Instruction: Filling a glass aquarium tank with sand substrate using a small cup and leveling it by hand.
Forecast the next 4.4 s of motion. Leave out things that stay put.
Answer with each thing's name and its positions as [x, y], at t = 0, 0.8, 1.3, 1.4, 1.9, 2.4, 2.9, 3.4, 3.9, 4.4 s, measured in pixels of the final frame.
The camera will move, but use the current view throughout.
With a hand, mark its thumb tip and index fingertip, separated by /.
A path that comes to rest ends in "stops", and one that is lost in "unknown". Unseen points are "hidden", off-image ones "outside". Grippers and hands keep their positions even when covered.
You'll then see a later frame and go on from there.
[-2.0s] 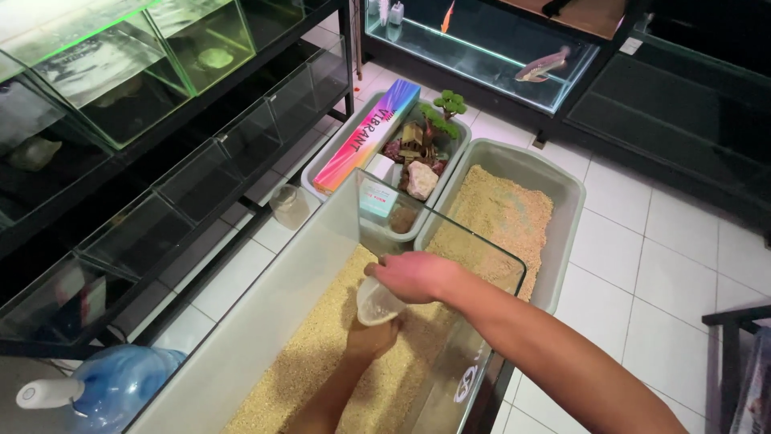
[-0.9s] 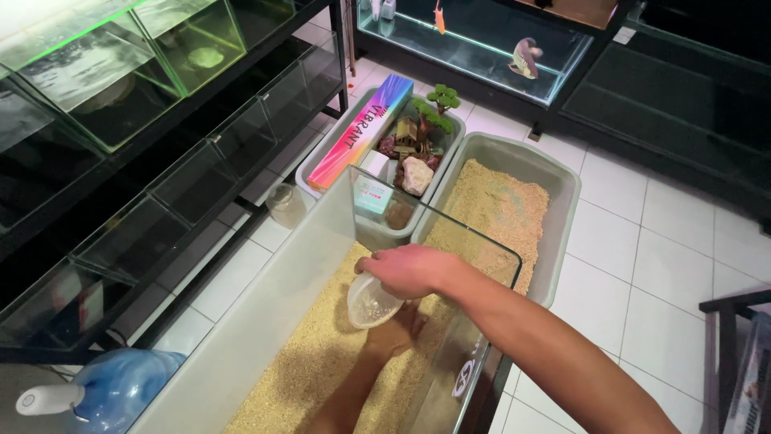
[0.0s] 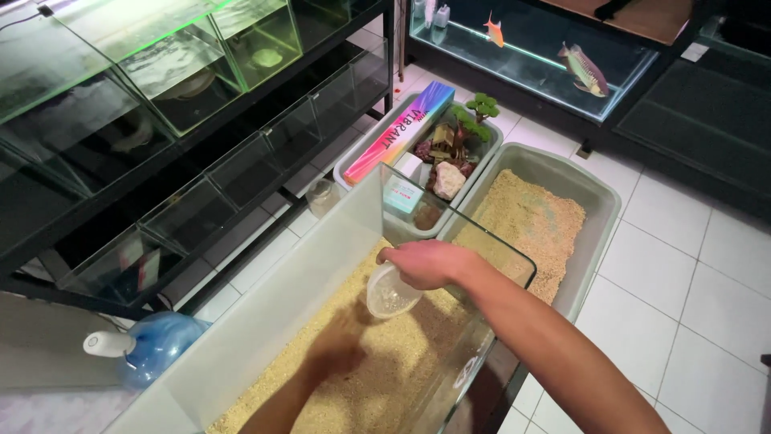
small translucent plastic cup: [393, 292] [400, 260] [404, 263] [404, 264] [397, 271] [397, 279] [404, 281] [401, 285] stops
left hand: [361, 345]/[377, 312] [407, 288]/[403, 266] [410, 302]/[413, 275] [407, 293]/[407, 268] [365, 324]/[356, 292] [368, 317]/[363, 286] [399, 301]/[398, 260] [392, 272]/[391, 252] [407, 296]/[403, 260] [449, 354]/[461, 331]
right hand: [409, 275]/[385, 266] [419, 248]/[410, 236] [422, 247]/[411, 236] [422, 247]/[412, 238] [419, 251]/[400, 241] [420, 259]/[395, 251] [415, 259]/[408, 254] [412, 263]/[406, 258] [409, 263]/[398, 255] [417, 263]/[389, 257]

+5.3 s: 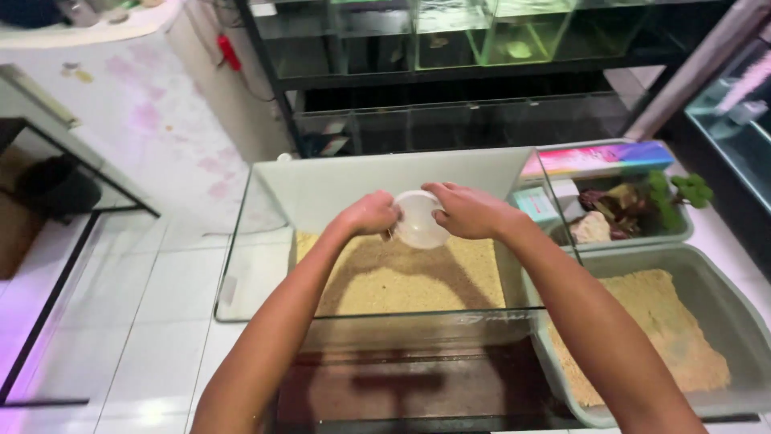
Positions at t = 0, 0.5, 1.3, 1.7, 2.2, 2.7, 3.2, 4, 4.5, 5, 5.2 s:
small translucent plastic cup: [419, 219] [384, 239] [482, 196] [679, 269] [690, 326] [678, 296] [589, 349] [605, 359] [656, 342] [704, 322] [720, 292]
left hand: [402, 211]/[399, 224] [360, 243]/[358, 247] [459, 194]/[466, 159] [652, 257]/[666, 226] [645, 324]/[638, 293] [565, 343]/[555, 326] [564, 360]/[554, 350] [586, 365]/[580, 359] [619, 325]/[615, 321] [668, 296]/[662, 298] [696, 271]/[690, 270]
right hand: [436, 214]/[425, 190] [441, 226]/[433, 227] [524, 201]/[527, 175] [730, 274]/[741, 264] [707, 333]/[700, 302] [690, 287]/[671, 284] [609, 348]/[583, 333] [618, 387]/[601, 347] [682, 346]/[670, 322] [746, 330]/[723, 319] [761, 302]/[736, 283]

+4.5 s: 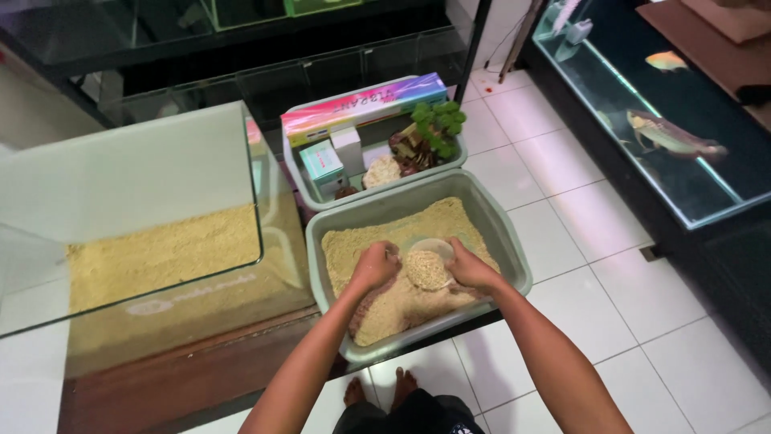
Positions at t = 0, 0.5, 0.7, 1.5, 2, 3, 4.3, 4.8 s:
small translucent plastic cup: [429, 264] [454, 236] [449, 207] [80, 214] [62, 275] [104, 254] [75, 244] [53, 249]
left hand: [394, 257]/[398, 254] [428, 220]/[430, 222] [425, 192]/[427, 192] [53, 199]/[70, 196] [41, 240]/[59, 231] [78, 245]/[76, 253] [65, 255]/[90, 226] [27, 223]/[69, 226]
right hand: [446, 263]/[441, 242] [474, 236]/[466, 230] [475, 208]/[465, 195] [98, 234]/[106, 220] [92, 263]/[86, 260] [127, 248]/[132, 243] [79, 246]/[116, 241] [118, 299]/[87, 286]

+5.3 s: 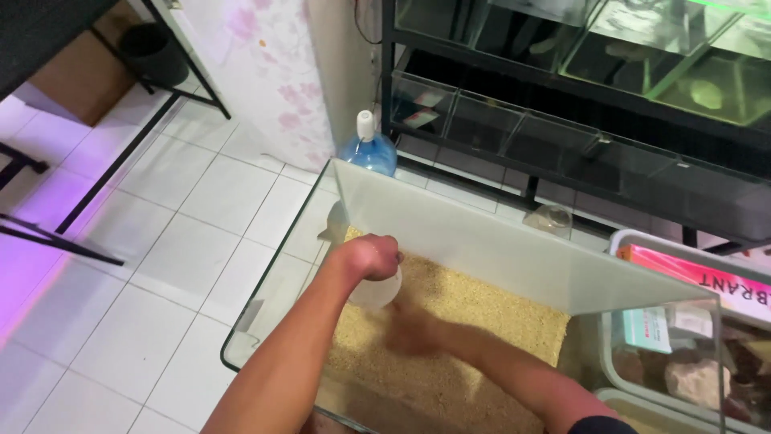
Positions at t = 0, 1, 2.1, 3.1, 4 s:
small translucent plastic cup: [376, 287] [373, 289] [515, 312] outside outside
left hand: [384, 262]/[388, 271] [390, 262]/[386, 263] [508, 327]/[521, 279] outside outside
right hand: [395, 332]/[409, 341] [411, 380]/[374, 363] [536, 344]/[548, 314] outside outside

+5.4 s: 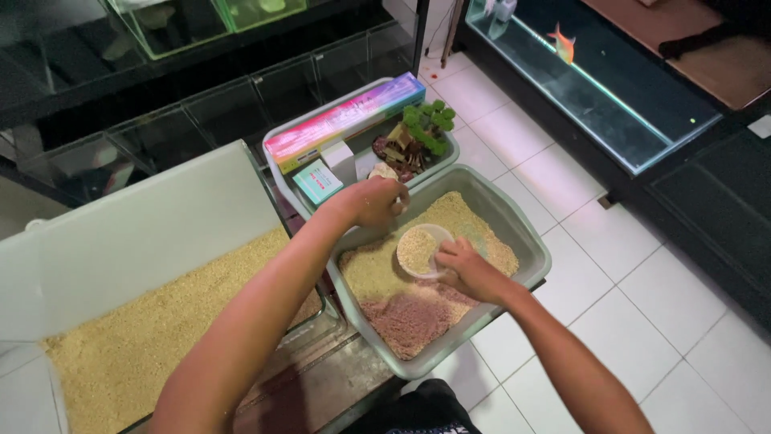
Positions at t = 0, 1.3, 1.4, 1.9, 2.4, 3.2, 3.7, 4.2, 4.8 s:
small translucent plastic cup: [424, 251] [41, 375] [35, 408] outside [64, 360] [38, 330] [21, 335] [39, 342] [7, 321]
left hand: [403, 210]/[405, 208] [11, 310]/[20, 298] [22, 310]/[32, 292] [33, 305]/[32, 290] [68, 312]/[63, 284] [41, 328]/[57, 294] outside/[8, 315] [10, 336]/[25, 327] outside
right hand: [438, 282]/[438, 273] [72, 377]/[63, 371] [56, 413]/[49, 399] outside [58, 363]/[68, 350] [26, 314]/[15, 304] outside outside/[90, 427] [110, 413]/[75, 399]

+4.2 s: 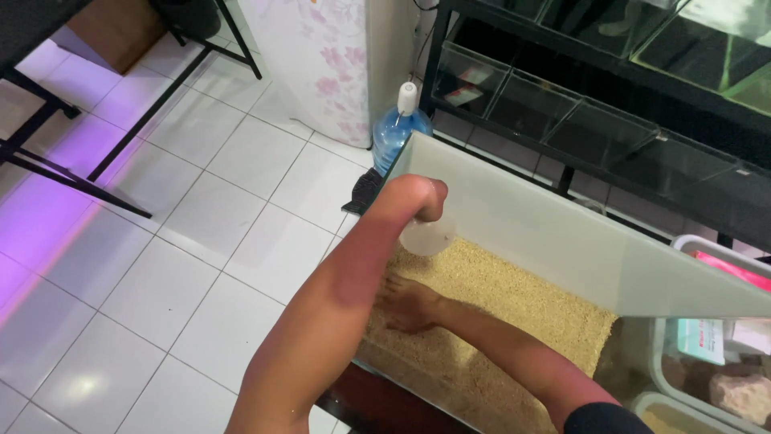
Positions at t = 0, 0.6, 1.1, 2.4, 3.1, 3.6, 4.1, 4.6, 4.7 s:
small translucent plastic cup: [426, 233] [443, 213] stops
left hand: [426, 216]/[425, 211] [446, 194]/[450, 186] [444, 196]/[450, 184] [437, 201]/[446, 187] [425, 198]/[441, 193] [438, 203]/[446, 194] [435, 204]/[443, 194] [438, 196]/[441, 191] [437, 196]/[439, 189]
right hand: [380, 329]/[376, 302] [385, 302]/[377, 266] [387, 290]/[384, 250] [395, 273]/[393, 230] [383, 345]/[355, 329] [398, 277]/[392, 240] [381, 347]/[367, 324] [409, 267]/[399, 227] [409, 269]/[398, 228]

